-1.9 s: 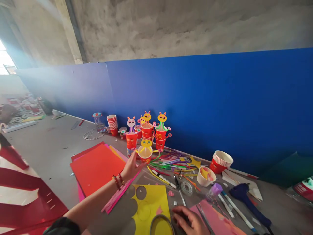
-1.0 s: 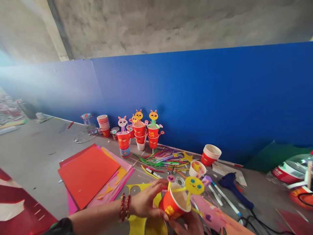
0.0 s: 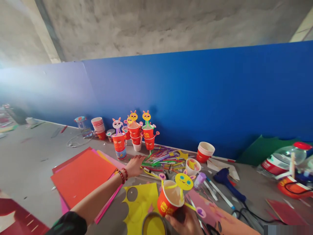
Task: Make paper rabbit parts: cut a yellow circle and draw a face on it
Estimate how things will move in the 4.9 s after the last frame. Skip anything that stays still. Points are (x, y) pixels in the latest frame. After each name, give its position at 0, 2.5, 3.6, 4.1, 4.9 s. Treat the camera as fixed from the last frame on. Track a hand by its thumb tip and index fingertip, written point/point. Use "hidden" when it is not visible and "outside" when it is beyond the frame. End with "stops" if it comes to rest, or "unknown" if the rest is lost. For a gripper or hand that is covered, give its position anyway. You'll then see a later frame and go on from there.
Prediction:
bunch of colorful thin sticks: (160, 159) (162, 157) (162, 160) (165, 160) (175, 160)
left hand: (145, 167)/(146, 159) (151, 151)/(149, 148) (147, 160)/(146, 157) (149, 176)/(150, 159) (168, 172)/(169, 162)

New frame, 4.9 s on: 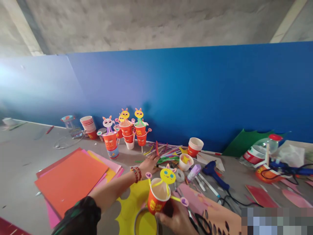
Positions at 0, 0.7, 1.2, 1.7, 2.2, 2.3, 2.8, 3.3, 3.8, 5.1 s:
red paper cup with yellow blue-eyed rabbit: (159, 195) (164, 189) (164, 188) (151, 169) (130, 150) (130, 150) (129, 149) (128, 147) (131, 147) (131, 148)
left hand: (161, 168)/(162, 159) (150, 173)/(151, 158) (156, 201)/(160, 174) (152, 183)/(149, 166) (132, 159)/(127, 152) (131, 159)/(127, 152) (128, 155)/(127, 152) (128, 152)/(127, 149) (132, 152)/(129, 147) (143, 174)/(145, 172)
right hand: (157, 213)/(157, 204) (159, 204)/(160, 200) (159, 203)/(161, 200) (162, 199)/(165, 183) (161, 201)/(159, 189) (160, 202)/(158, 190) (159, 202)/(157, 194) (159, 202)/(156, 196) (159, 203)/(156, 195) (160, 204)/(156, 201)

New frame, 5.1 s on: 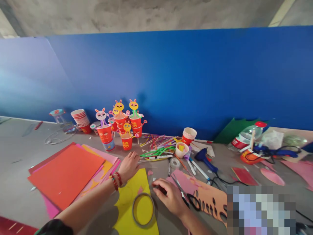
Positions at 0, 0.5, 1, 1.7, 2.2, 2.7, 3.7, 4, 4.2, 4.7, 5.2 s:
small purple glue bottle: (188, 153) (188, 153) (188, 153) (188, 153) (188, 153) (190, 152) (194, 150) (187, 153) stops
left hand: (140, 164)/(142, 162) (150, 153)/(150, 153) (151, 153)/(153, 144) (169, 155)/(172, 147) (181, 154)/(186, 146) (180, 153)/(184, 154) (181, 153)/(182, 148) (180, 152)/(181, 148) (181, 153)/(182, 148) (167, 153)/(169, 151) (152, 173)/(150, 175)
right hand: (156, 188)/(152, 187) (154, 190)/(151, 188) (155, 191)/(151, 189) (155, 192)/(150, 189) (154, 192)/(151, 188) (193, 163)/(186, 165) (195, 152)/(195, 148) (186, 157)/(187, 156) (188, 157)/(188, 155) (187, 157)/(189, 155) (166, 184)/(164, 184)

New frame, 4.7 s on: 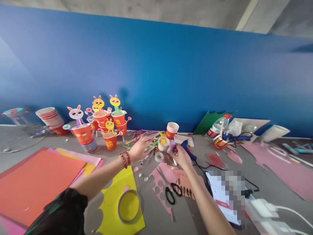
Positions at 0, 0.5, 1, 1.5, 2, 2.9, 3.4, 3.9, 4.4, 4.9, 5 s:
left hand: (152, 148)/(154, 146) (138, 169)/(136, 171) (120, 160)/(122, 160) (124, 184)/(127, 185) (125, 187)/(125, 191) (168, 138)/(167, 135) (136, 155)/(137, 156) (121, 167)/(123, 168) (120, 167)/(122, 168) (123, 161)/(123, 163) (127, 161)/(128, 162)
right hand: (171, 150)/(172, 148) (152, 178)/(149, 179) (143, 177)/(139, 176) (148, 178)/(146, 180) (148, 180)/(146, 183) unknown

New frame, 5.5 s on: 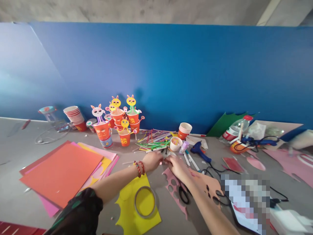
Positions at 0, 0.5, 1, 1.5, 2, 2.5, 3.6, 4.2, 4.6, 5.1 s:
yellow sheet with circular cutouts: (137, 199) (137, 199) (137, 199) (137, 199) (137, 199) (132, 199) hidden hidden outside (159, 187)
large thin tape ring: (145, 202) (145, 202) (146, 200) (124, 157) stops
left hand: (164, 162)/(164, 159) (142, 167)/(144, 169) (142, 214)/(142, 213) (124, 163)/(125, 164) (138, 172)/(140, 171) (136, 213)/(141, 185) unknown
right hand: (169, 162)/(164, 163) (171, 166)/(167, 167) (162, 178)/(157, 180) (165, 191)/(164, 197) (186, 195)/(186, 191) (185, 197)/(186, 191) (191, 199)/(190, 192) (191, 200)/(190, 194) (192, 199)/(190, 194) (171, 191)/(164, 181)

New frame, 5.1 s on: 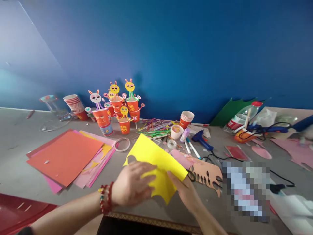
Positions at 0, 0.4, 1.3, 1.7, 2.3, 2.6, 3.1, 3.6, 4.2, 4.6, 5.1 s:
yellow sheet with circular cutouts: (156, 166) (151, 159) (144, 167) (145, 159) (145, 155) (143, 154) (144, 156) (137, 172) (138, 169) stops
small clear tape roll: (172, 144) (172, 144) (172, 144) (172, 144) (172, 144) (172, 144) (172, 144) (172, 144) (172, 143) (152, 173) (152, 174)
black-handled scissors: (190, 174) (190, 174) (190, 174) (190, 174) (190, 174) (181, 170) stops
right hand: (169, 171)/(162, 164) (164, 160)/(162, 155) (168, 160)/(166, 152) (173, 157)/(170, 157) (186, 153)/(184, 155) (185, 172)/(187, 171) (187, 172)/(190, 176) (188, 174)/(190, 176) (171, 146)/(171, 147) (156, 179)/(152, 177) (157, 181)/(153, 169)

